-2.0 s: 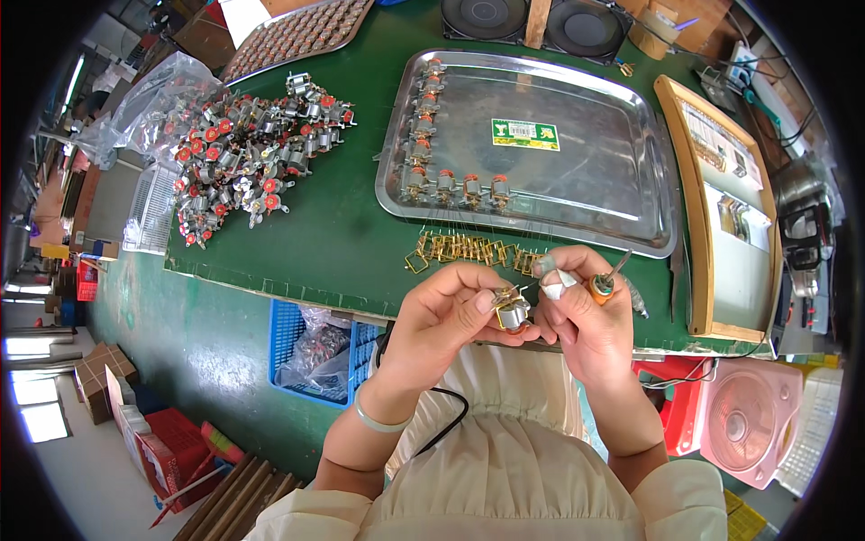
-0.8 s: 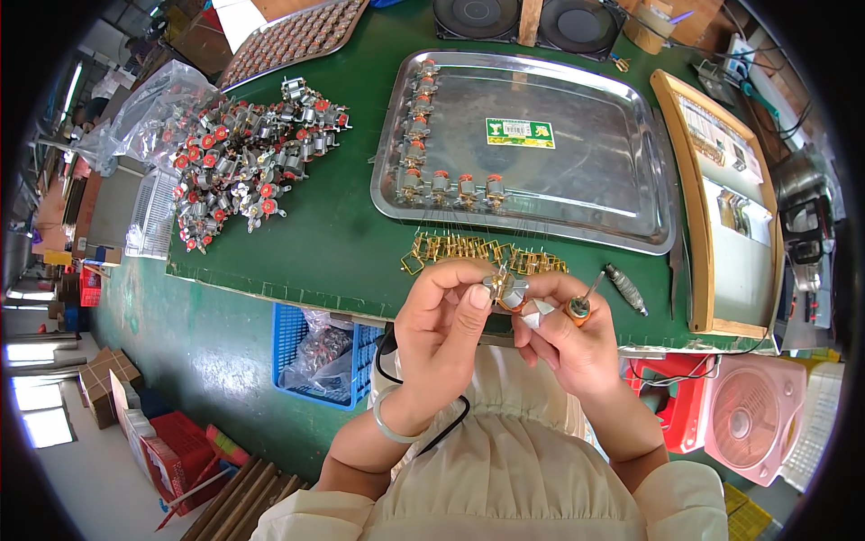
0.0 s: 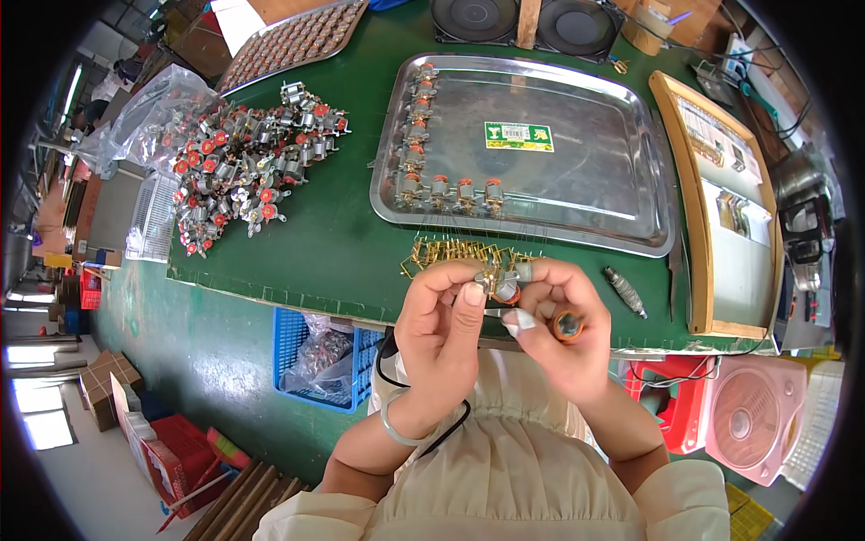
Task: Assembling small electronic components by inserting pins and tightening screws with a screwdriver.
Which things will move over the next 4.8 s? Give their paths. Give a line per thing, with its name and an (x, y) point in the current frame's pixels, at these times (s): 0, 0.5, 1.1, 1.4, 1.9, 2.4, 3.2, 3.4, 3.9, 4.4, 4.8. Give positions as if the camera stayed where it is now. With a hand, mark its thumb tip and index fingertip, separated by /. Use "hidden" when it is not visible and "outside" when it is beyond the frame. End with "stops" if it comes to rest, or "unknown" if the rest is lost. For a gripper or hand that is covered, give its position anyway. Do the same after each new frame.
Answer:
small metal component with red cap: (504, 285) (504, 273) (519, 264) (533, 268) (519, 273) (508, 277) (459, 260) (467, 264) (475, 266) (463, 255) (499, 258)
orange-handled screwdriver: (566, 325) (635, 305) hidden hidden hidden (563, 329) (562, 344) (554, 342) (576, 320) (522, 344) (558, 313)
gray tape-wrapped tool: (624, 291) (622, 288) (557, 303) (564, 308) (601, 298) (628, 290) stops
metal tweezers: (497, 312) (497, 312) (497, 312) (497, 312) (497, 312) (503, 306) (512, 294) (512, 294) (511, 308) (496, 311) (517, 314)
left hand: (478, 293)/(476, 272) (477, 273)/(486, 255) (489, 269)/(497, 249) (501, 274)/(509, 255) (490, 272)/(499, 257) (480, 279)/(485, 261) (444, 276)/(445, 262) (455, 282)/(452, 267) (475, 299)/(459, 269) (469, 288)/(447, 248) (487, 300)/(448, 232)
right hand: (516, 313)/(518, 280) (621, 302)/(635, 270) (555, 329)/(570, 302) (576, 319)/(576, 319) (605, 302)/(618, 276) (521, 304)/(526, 280) (526, 312)/(524, 283) (528, 302)/(521, 288) (518, 326)/(518, 313) (519, 325)/(512, 307) (541, 289)/(532, 267)

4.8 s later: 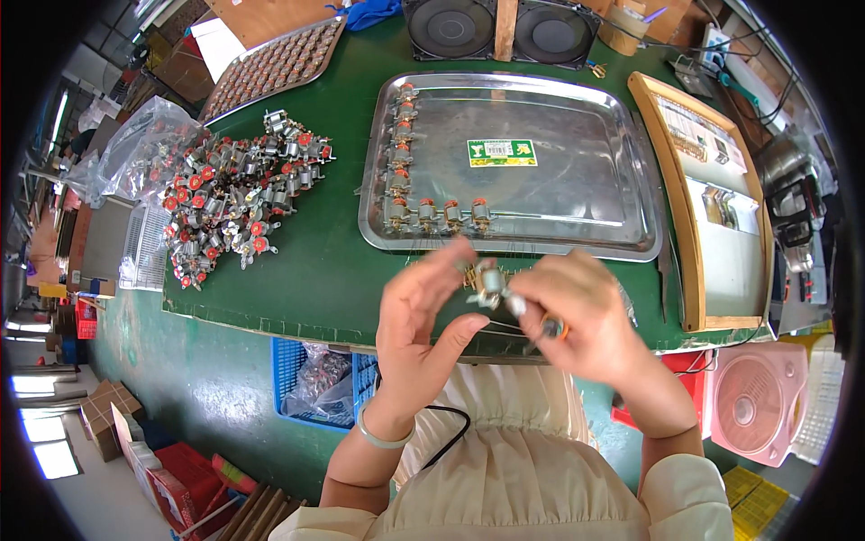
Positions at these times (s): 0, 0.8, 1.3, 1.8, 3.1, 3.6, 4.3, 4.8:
small metal component with red cap: (491, 283) (507, 216) stops
orange-handled screwdriver: (551, 329) (545, 227) (581, 210) (536, 249) (348, 274) (390, 317) (310, 465) outside
row of stuck-together metal components: hidden hidden hidden (271, 236) (328, 291) (319, 287) (353, 283) (353, 283)
left hand: (481, 321)/(438, 258) (271, 282)/(255, 264) (282, 250)/(231, 217) (272, 250)/(245, 226) (329, 313)/(305, 288) (256, 298)/(231, 275) (369, 248)/(359, 242) (330, 246)/(304, 237)
right hand: (534, 305)/(523, 286) (541, 227)/(533, 216) (565, 220)/(553, 202) (514, 256)/(493, 235) (343, 306)/(340, 272) (381, 317)/(365, 284) (295, 476)/(263, 456) outside

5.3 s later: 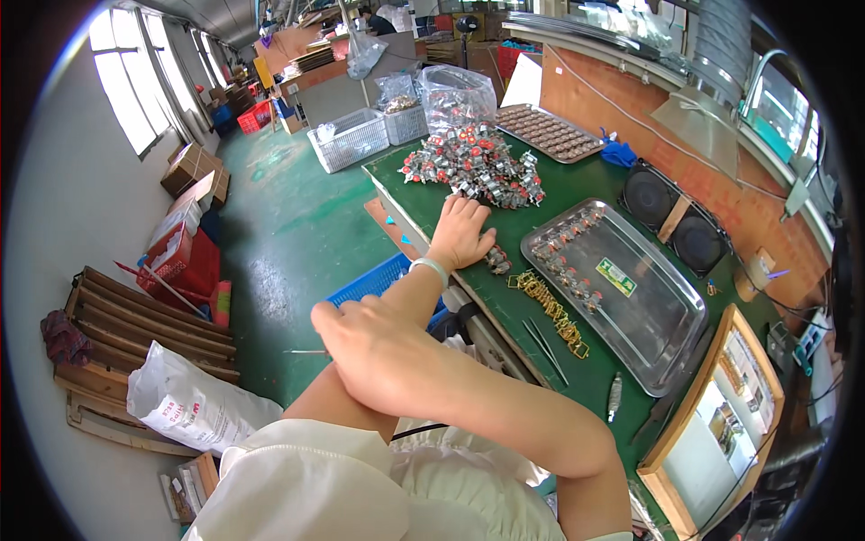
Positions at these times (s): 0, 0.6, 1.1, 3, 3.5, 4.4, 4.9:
orange-handled screwdriver: (327, 353) (335, 384) (312, 367) (301, 357) (326, 340) (501, 270) (537, 278)
row of stuck-together metal components: (495, 257) (495, 257) (495, 257) (495, 257) (495, 257) (463, 233) (466, 235)
small metal component with red cap: hidden hidden hidden hidden hidden (486, 262) (509, 274)
left hand: (494, 232)/(487, 214) (492, 229)/(487, 216) (493, 229)/(487, 216) (493, 228)/(486, 216) (497, 236)/(492, 229) (479, 268)/(490, 250) (504, 281)/(516, 261)
right hand: (347, 348)/(338, 332) (342, 380)/(320, 338) (308, 370)/(283, 335) (302, 359)/(281, 321) (333, 344)/(308, 299) (488, 275)/(504, 272) (507, 269)/(513, 280)

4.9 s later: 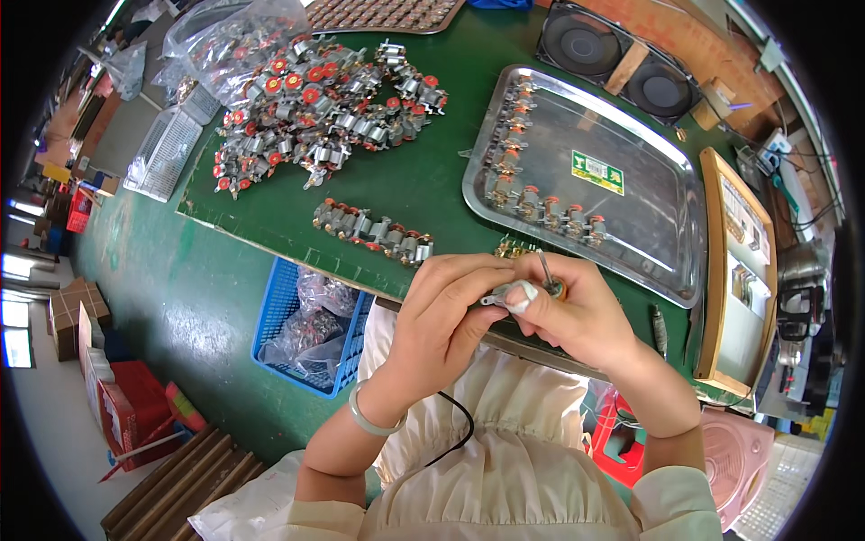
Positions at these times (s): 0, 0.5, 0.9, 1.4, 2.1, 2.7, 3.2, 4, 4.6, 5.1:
orange-handled screwdriver: (553, 285) (567, 339) (654, 299) (657, 330) (625, 314) (584, 345) (550, 329) (544, 333) (528, 327) (641, 304)
small metal component with red cap: (503, 296) (533, 297) (529, 283) (562, 295) (570, 310) (538, 291) (495, 269) (481, 276) (479, 277) (499, 295)
small brass frame with pin: hidden hidden hidden (633, 299) (571, 312) (535, 292) (491, 267) (477, 274) (475, 275) (499, 293)
left hand: (498, 308)/(504, 270) (519, 309)/(529, 278) (530, 296)/(523, 254) (553, 299)/(553, 279) (562, 310)/(559, 291) (527, 295)/(524, 254) (480, 279)/(475, 235) (464, 290)/(452, 243) (462, 294)/(449, 248) (497, 313)/(498, 274)
right hand: (504, 302)/(507, 295) (561, 309)/(567, 291) (620, 300)/(627, 270) (637, 322)/(651, 278) (592, 318)/(590, 271) (583, 359)/(592, 322) (547, 349)/(562, 309) (556, 329)/(543, 317) (564, 319)/(527, 343) (619, 312)/(640, 276)

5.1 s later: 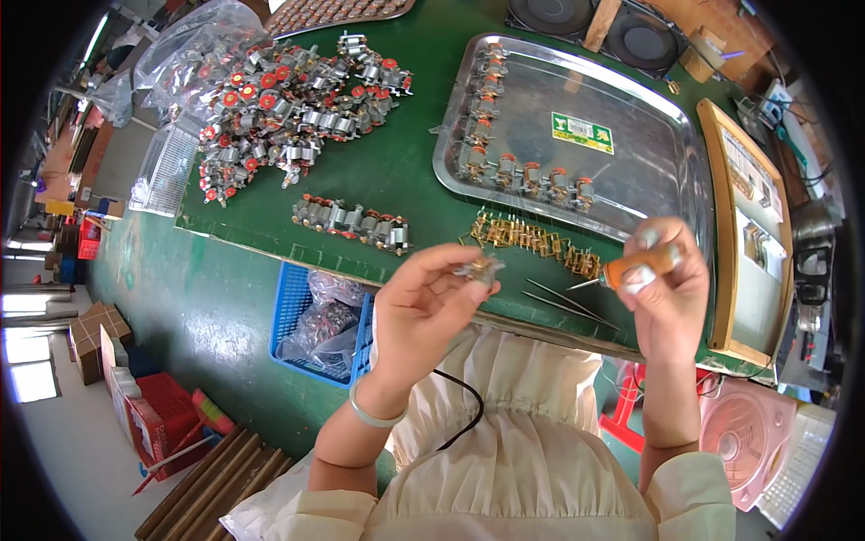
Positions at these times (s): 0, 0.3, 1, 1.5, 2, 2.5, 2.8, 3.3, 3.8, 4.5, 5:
orange-handled screwdriver: (632, 269) (564, 238) (545, 227) (557, 231) (547, 235) (618, 243) (592, 279) (610, 279) (581, 296) (583, 294) (568, 321)
small metal component with red cap: (478, 269) (503, 274) (506, 277) (510, 278) (501, 276) (497, 278) (508, 287) (523, 290) (523, 287) (514, 271) (496, 263)
small brass frame with pin: (478, 268) (505, 274) (506, 276) (511, 276) (502, 275) (496, 277) (504, 285) (521, 290) (517, 278) (505, 269) (489, 260)
left hand: (478, 288)/(475, 248) (503, 290)/(505, 254) (497, 292)/(506, 261) (502, 291)/(506, 260) (498, 291)/(502, 261) (496, 289)/(500, 253) (479, 273)/(505, 249) (492, 273)/(518, 251) (499, 272)/(509, 261) (495, 278)/(496, 260) (477, 266)/(484, 250)
right hand: (608, 280)/(630, 237) (560, 252)/(580, 181) (569, 236)/(538, 174) (552, 223)/(555, 154) (565, 242)/(555, 199) (595, 257)/(608, 236) (548, 284)/(539, 267) (567, 273)/(558, 260) (539, 304)/(519, 291) (533, 298)/(529, 270) (560, 315)/(569, 279)

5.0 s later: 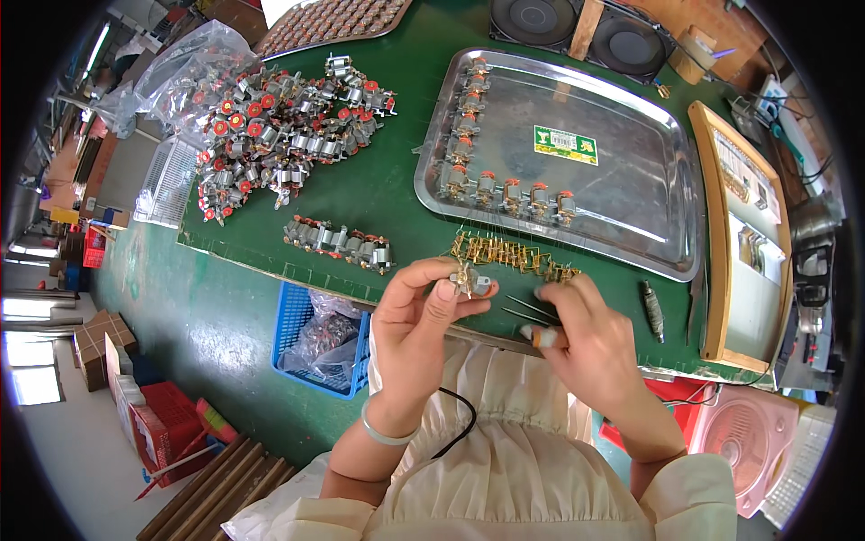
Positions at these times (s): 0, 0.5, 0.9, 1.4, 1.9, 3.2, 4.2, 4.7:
orange-handled screwdriver: (549, 337) (564, 355) (578, 347) (590, 313) (531, 355) (650, 319) (614, 240) (615, 231)
gray tape-wrapped tool: (653, 311) (653, 311) (653, 311) (653, 311) (653, 311) (603, 340) (649, 315) (649, 315)
metal tweezers: (535, 312) (530, 309) (529, 315) (531, 330) (510, 322) (527, 328) stops
small metal component with red cap: (470, 283) (491, 286) (492, 285) (498, 288) (494, 277) (562, 299) (590, 217) (589, 216)
small brass frame with pin: (464, 280) (486, 293) (488, 295) (491, 295) (487, 282) (556, 295) (590, 224) (589, 223)
left hand: (451, 287)/(459, 270) (471, 296)/(473, 278) (481, 303)/(474, 287) (482, 307)/(478, 288) (470, 284)/(468, 263) (534, 290)/(540, 274) (418, 261)/(402, 252) (376, 280)/(384, 225)
right hand: (542, 331)/(549, 295) (542, 329)/(543, 301) (542, 339)/(540, 318) (548, 337)/(529, 332) (536, 338)/(538, 319) (622, 331)/(603, 339) (618, 238)/(615, 223) (617, 237)/(617, 221)

